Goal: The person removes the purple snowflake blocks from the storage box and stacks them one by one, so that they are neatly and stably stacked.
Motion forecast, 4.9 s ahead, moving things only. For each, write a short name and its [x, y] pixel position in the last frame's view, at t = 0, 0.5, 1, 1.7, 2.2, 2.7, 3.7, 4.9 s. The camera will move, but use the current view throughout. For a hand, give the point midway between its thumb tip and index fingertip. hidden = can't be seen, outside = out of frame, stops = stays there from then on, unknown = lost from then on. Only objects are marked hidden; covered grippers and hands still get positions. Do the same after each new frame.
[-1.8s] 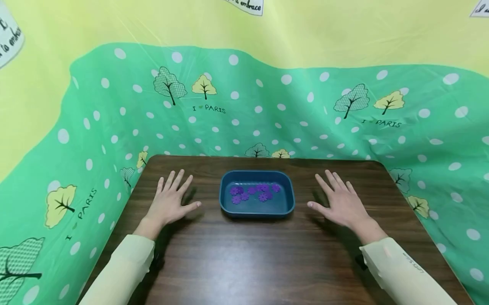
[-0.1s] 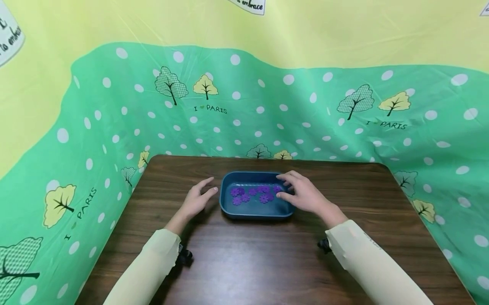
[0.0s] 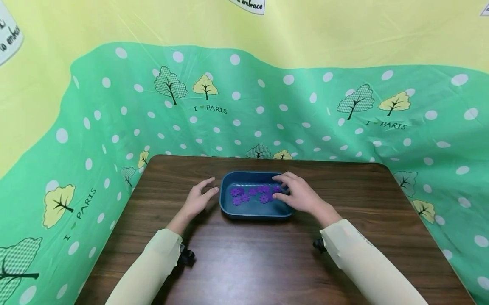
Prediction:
purple snowflake block: [264, 199] [264, 199] [264, 199] [263, 200] [263, 200] [262, 199] [270, 194] [301, 189]
left hand: [222, 184] [227, 187] [230, 190] stops
right hand: [280, 188] [273, 194] [268, 199] [269, 200] [270, 202] [269, 199] [274, 195] [308, 190]

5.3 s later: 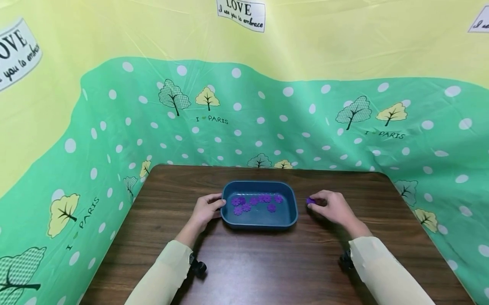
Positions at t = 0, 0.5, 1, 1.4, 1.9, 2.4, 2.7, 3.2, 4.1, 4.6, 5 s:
right hand: [318, 203] [323, 206] [323, 206] [323, 206] [323, 206] [322, 201] [316, 197] [298, 193] [276, 205] [276, 206] [277, 209]

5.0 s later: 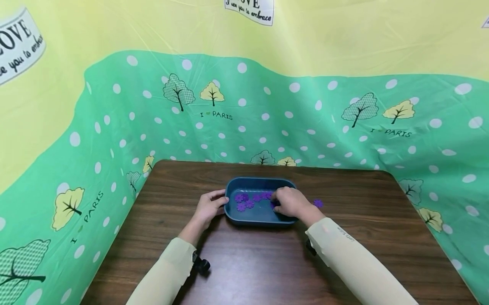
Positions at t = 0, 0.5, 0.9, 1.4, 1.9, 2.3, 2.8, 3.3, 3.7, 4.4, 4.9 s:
purple snowflake block: [274, 203] [274, 204] [273, 204] [273, 200] [275, 197] [285, 193] [299, 191] [312, 194] [316, 198] [317, 203] [317, 203]
right hand: [281, 206] [279, 207] [279, 205] [279, 202] [282, 198] [292, 195] [306, 192] [320, 195] [326, 199] [328, 205] [327, 204]

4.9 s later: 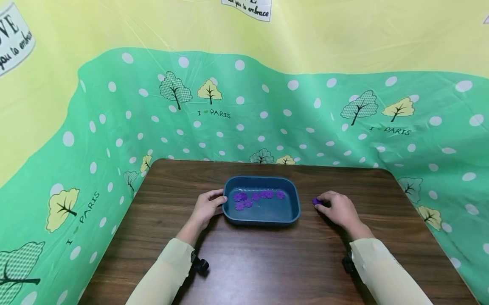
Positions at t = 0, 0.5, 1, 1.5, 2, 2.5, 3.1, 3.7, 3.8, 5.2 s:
right hand: [326, 203] [326, 203] [326, 202] [320, 192] [300, 184] [282, 187] [274, 194] stops

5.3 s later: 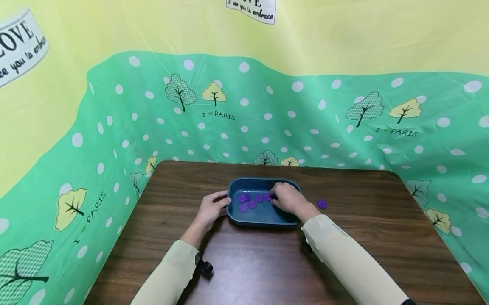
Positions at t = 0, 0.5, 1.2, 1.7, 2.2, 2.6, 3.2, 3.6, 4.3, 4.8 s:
purple snowflake block: [271, 197] [271, 197] [280, 191] [295, 190] [309, 191] [317, 197] [323, 203] stops
right hand: [278, 199] [278, 197] [287, 193] [301, 191] [316, 191] [325, 197] [332, 203] stops

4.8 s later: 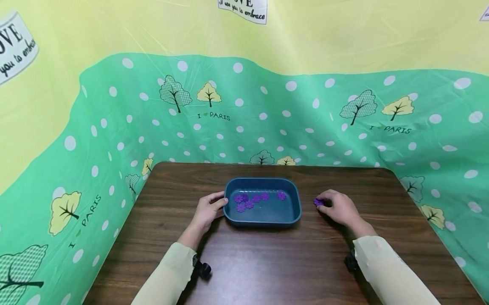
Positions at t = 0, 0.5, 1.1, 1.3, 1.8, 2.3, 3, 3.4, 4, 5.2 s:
right hand: [326, 203] [326, 201] [314, 189] [305, 186] [281, 188] [273, 195] [270, 198] stops

